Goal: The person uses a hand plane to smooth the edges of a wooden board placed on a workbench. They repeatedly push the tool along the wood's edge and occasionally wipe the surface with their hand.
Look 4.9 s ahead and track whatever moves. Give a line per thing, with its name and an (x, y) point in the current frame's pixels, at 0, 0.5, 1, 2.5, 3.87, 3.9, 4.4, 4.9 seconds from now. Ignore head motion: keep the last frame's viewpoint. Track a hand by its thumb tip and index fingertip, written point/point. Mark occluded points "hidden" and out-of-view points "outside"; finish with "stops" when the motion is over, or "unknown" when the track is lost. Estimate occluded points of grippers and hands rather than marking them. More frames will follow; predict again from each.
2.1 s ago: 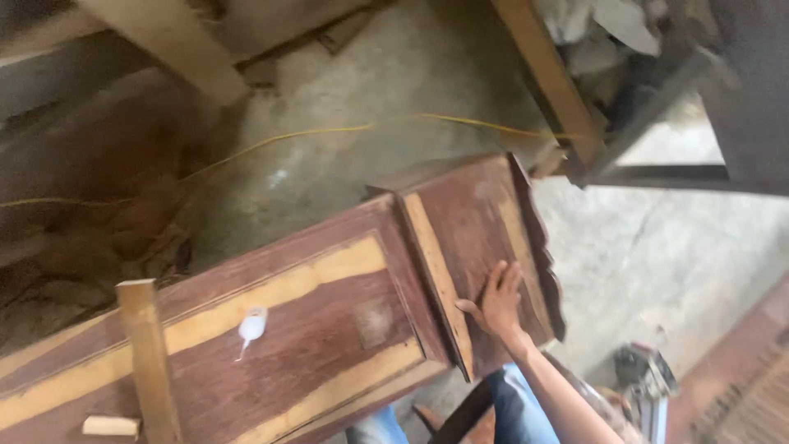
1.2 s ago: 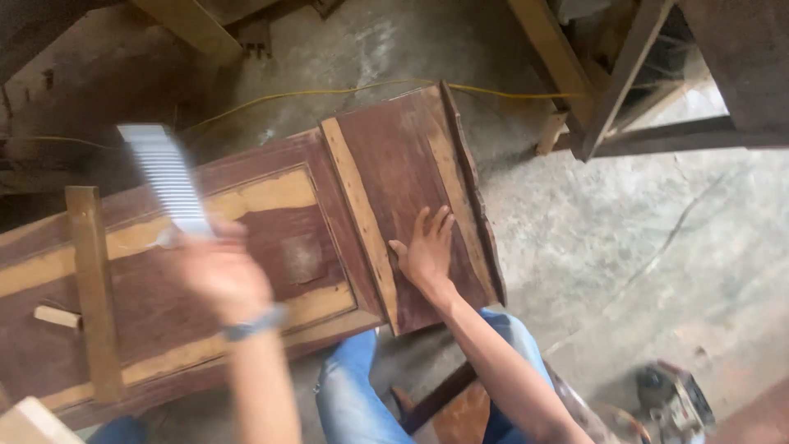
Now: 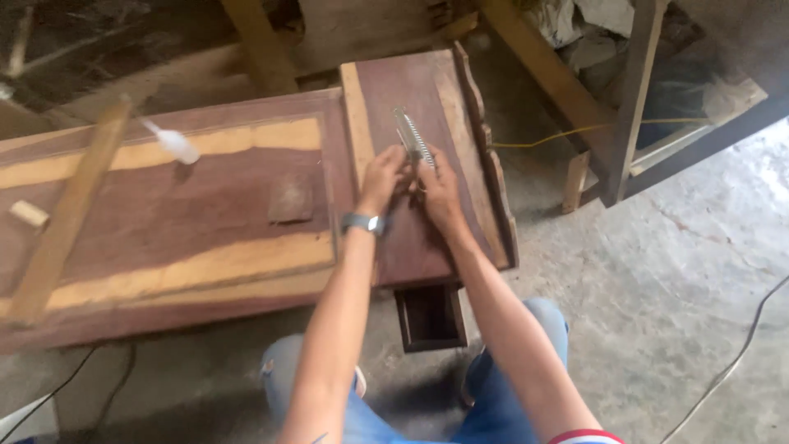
silver utility knife: (415, 148) (414, 169) (408, 155) (433, 69) (429, 69) (426, 68) (426, 117) (438, 79)
left hand: (404, 146)/(408, 145) (405, 160)/(410, 159) (421, 162)/(412, 146) (435, 63)/(437, 52) (434, 72)/(437, 52) (431, 69)/(433, 54) (427, 105)/(417, 85) (400, 112)/(396, 96)
right hand: (422, 160)/(420, 140) (418, 180)/(406, 176) (400, 186)/(417, 166) (507, 173)/(497, 172) (486, 178)/(496, 151) (487, 178)/(495, 151) (425, 179)/(442, 136) (422, 110)/(444, 82)

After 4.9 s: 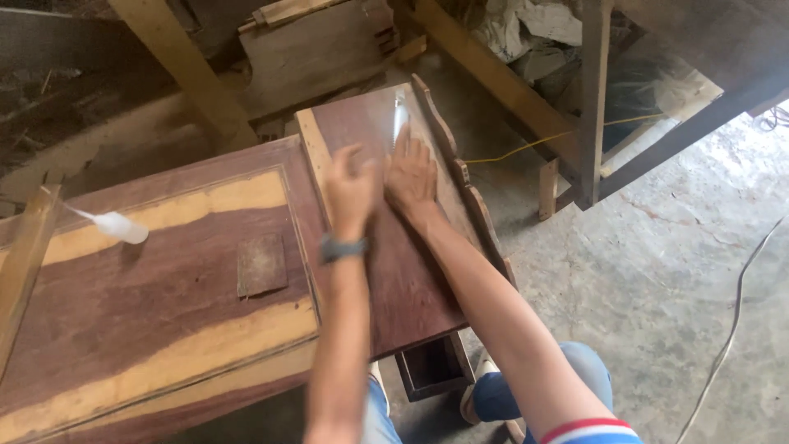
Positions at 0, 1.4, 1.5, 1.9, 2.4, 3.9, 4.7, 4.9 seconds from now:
silver utility knife: (401, 123) (405, 117) (406, 117) (408, 115) (408, 123) (420, 159) (428, 174) (430, 180)
left hand: (366, 166)/(360, 149) (346, 238)/(322, 214) stops
right hand: (389, 156)/(408, 126) (394, 140)/(405, 114) (393, 139)/(405, 114) (393, 138)/(408, 114) (394, 143)/(411, 119) (405, 178)/(424, 153) (413, 197)/(431, 172) (416, 203)/(434, 177)

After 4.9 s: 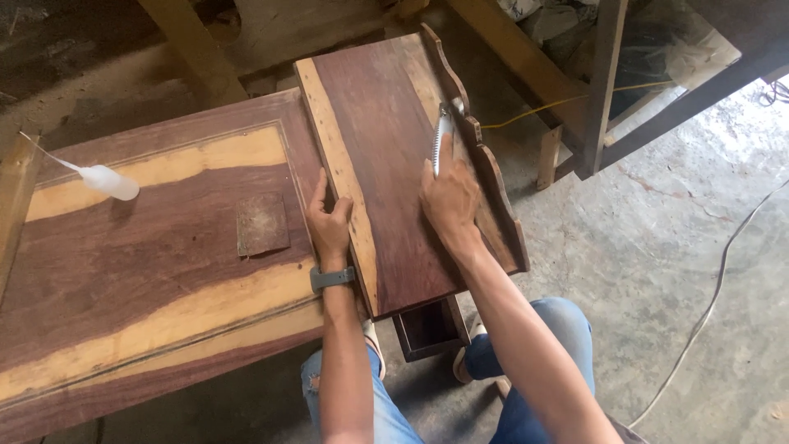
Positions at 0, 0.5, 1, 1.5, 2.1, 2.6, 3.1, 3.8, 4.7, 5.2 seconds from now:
silver utility knife: (443, 139) (409, 65) (413, 61) (415, 69) (427, 102) (558, 161) (488, 60) (473, 36) (484, 65) (477, 57)
left hand: (353, 203)/(324, 170) (351, 204)/(324, 172) (348, 201)/(324, 169) (350, 204)/(325, 172) (352, 201)/(325, 168) (372, 187)/(349, 145) (416, 119)/(407, 96) (397, 95)/(397, 79) stops
right hand: (427, 164)/(446, 137) (390, 91)/(410, 64) (393, 83)/(416, 54) (397, 89)/(418, 65) (410, 120)/(432, 97) (568, 152)/(536, 138) (481, 67)/(473, 54) (455, 41)/(463, 30) (472, 69)/(475, 69) (461, 67)/(464, 53)

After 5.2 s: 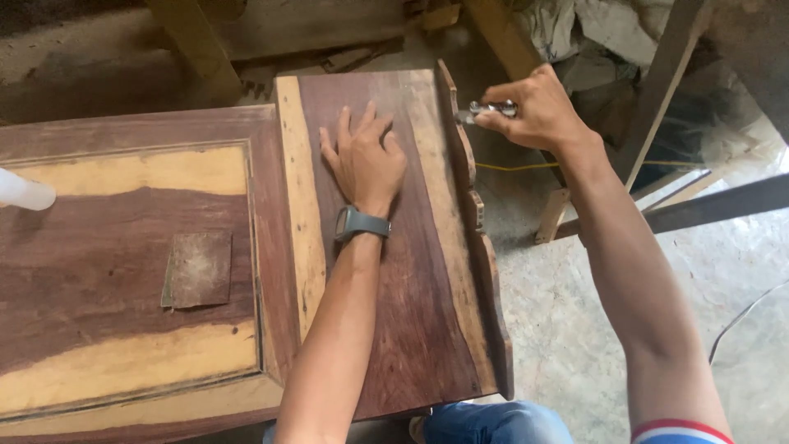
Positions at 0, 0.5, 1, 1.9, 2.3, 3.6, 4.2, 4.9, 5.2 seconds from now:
silver utility knife: (497, 111) (497, 91) (497, 107) (495, 97) (494, 94) (494, 108) (491, 99) (489, 121) (485, 100)
right hand: (475, 120)/(482, 101) (472, 102)/(482, 86) (471, 115)/(482, 99) (468, 110)/(478, 91) (470, 102)/(483, 88) (472, 121)/(489, 104) (460, 108)/(483, 104) (474, 123)/(491, 118) (465, 101)/(487, 100)

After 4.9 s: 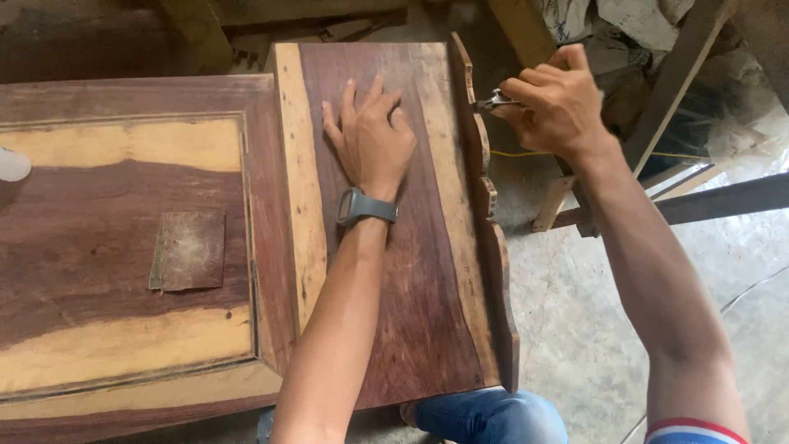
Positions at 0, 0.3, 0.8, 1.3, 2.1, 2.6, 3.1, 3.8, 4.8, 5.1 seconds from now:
silver utility knife: (505, 101) (503, 78) (501, 91) (504, 99) (506, 78) (512, 59) (557, 159) (542, 231) (521, 63) (510, 55)
left hand: (398, 114)/(404, 96) (397, 114)/(404, 95) (396, 114)/(403, 95) (396, 113)/(403, 93) (396, 113)/(403, 92) (398, 113)/(403, 92) (410, 136)/(416, 107) (434, 176)/(423, 133) (461, 150)/(460, 109) (464, 150)/(461, 111)
right hand: (490, 103)/(508, 99) (481, 79)/(505, 78) (486, 89)/(507, 91) (487, 100)/(508, 99) (492, 91)/(512, 87) (511, 71)/(528, 75) (556, 152)/(546, 134) (563, 220)/(540, 219) (512, 22)/(508, 24) (492, 25)/(487, 18)

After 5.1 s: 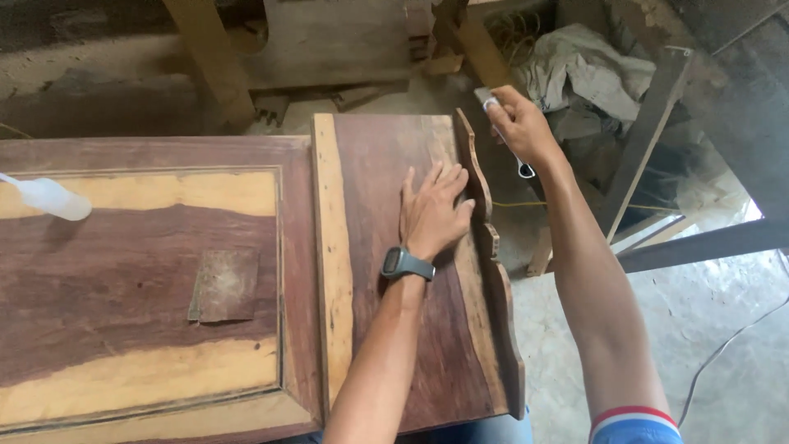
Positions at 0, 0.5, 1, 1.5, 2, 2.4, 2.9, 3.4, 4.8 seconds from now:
silver utility knife: (505, 131) (521, 148) (526, 154) (520, 152) (521, 158) (522, 145) (522, 152) (524, 161) (528, 189)
left hand: (472, 205)/(468, 173) (447, 184)/(460, 171) (444, 182)/(457, 170) (442, 183)/(456, 170) (441, 184)/(456, 172) (430, 176)/(443, 165) (399, 168)/(411, 156) stops
right hand: (491, 108)/(487, 102) (495, 140)/(480, 135) (509, 150)/(467, 148) (502, 147)/(467, 148) (495, 156)/(468, 157) (497, 144)/(468, 150) (497, 152)/(469, 155) (496, 165)/(472, 160) (505, 192)/(479, 191)

